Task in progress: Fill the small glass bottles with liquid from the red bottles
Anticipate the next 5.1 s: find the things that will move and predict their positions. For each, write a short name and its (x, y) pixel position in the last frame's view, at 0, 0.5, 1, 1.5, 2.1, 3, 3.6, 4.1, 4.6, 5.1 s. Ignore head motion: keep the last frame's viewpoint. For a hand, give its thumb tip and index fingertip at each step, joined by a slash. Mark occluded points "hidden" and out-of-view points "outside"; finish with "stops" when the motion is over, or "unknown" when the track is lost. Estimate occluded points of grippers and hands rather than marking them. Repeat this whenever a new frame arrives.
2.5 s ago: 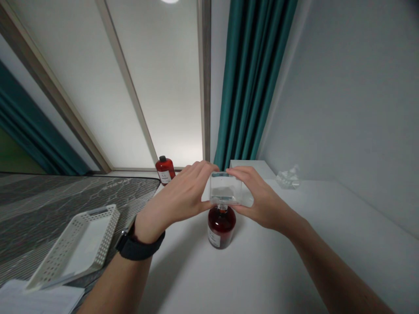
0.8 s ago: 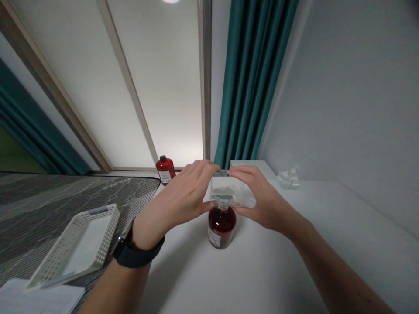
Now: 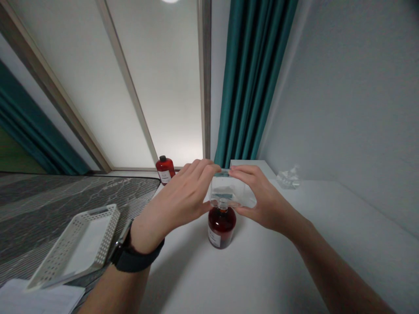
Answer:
small square clear glass bottle: (225, 188) (225, 188) (226, 187) (225, 187) (225, 186) (225, 187) (229, 180) (229, 186) (209, 168) (187, 191)
left hand: (220, 198)/(222, 178) (220, 197)/(222, 178) (218, 196)/(222, 178) (218, 194)/(223, 177) (218, 194)/(223, 177) (217, 195)/(223, 178) (219, 191)/(228, 160) (226, 201)/(230, 165) (209, 176)/(199, 152) (188, 193)/(180, 180)
right hand: (232, 202)/(226, 174) (232, 202)/(227, 174) (233, 201)/(228, 175) (234, 199)/(228, 175) (234, 198)/(229, 177) (233, 200)/(227, 175) (233, 190)/(234, 166) (238, 176)/(231, 170) (241, 175)/(231, 171) (223, 224)/(213, 195)

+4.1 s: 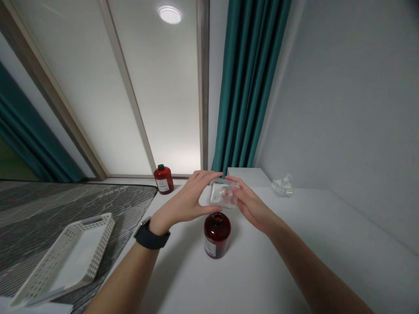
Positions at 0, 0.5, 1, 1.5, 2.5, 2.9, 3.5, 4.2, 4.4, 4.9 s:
open red bottle with white label: (217, 235) (217, 235) (217, 235) (217, 227) (227, 204) stops
small square clear glass bottle: (223, 194) (205, 177) (184, 199) (190, 208) (215, 227) (218, 234) (224, 238) (218, 233) (213, 229) (214, 232)
white pump cap with dip tube: hidden hidden hidden (261, 216) (261, 216) (261, 216) (261, 214) (260, 216) (249, 231) (241, 235)
left hand: (220, 209)/(224, 174) (204, 184)/(196, 162) (185, 201)/(178, 189) (190, 211)/(183, 196) (211, 237)/(207, 212) (215, 245)/(213, 221) (217, 249)/(217, 226) (216, 243)/(213, 220) (214, 238)/(209, 216) (216, 242)/(213, 218)
right hand: (231, 185)/(226, 179) (234, 184)/(226, 180) (217, 231)/(208, 203) (214, 230)/(211, 196) (253, 203)/(250, 196) (266, 205)/(261, 203) (261, 214)/(261, 207) (258, 217)/(259, 212) (249, 231)/(246, 226) (241, 233)/(236, 227)

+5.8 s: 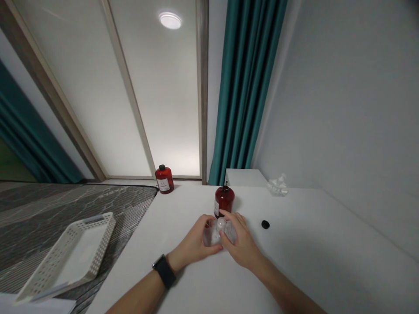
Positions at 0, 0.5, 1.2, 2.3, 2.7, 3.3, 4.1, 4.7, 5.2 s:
right hand: (224, 231)/(219, 212) (225, 233)/(221, 209) (223, 230)/(222, 208) (224, 237)/(224, 205) (225, 237)/(226, 203) (228, 239)/(221, 208) (224, 230)/(225, 203) (223, 232)/(222, 206) (223, 229)/(220, 209)

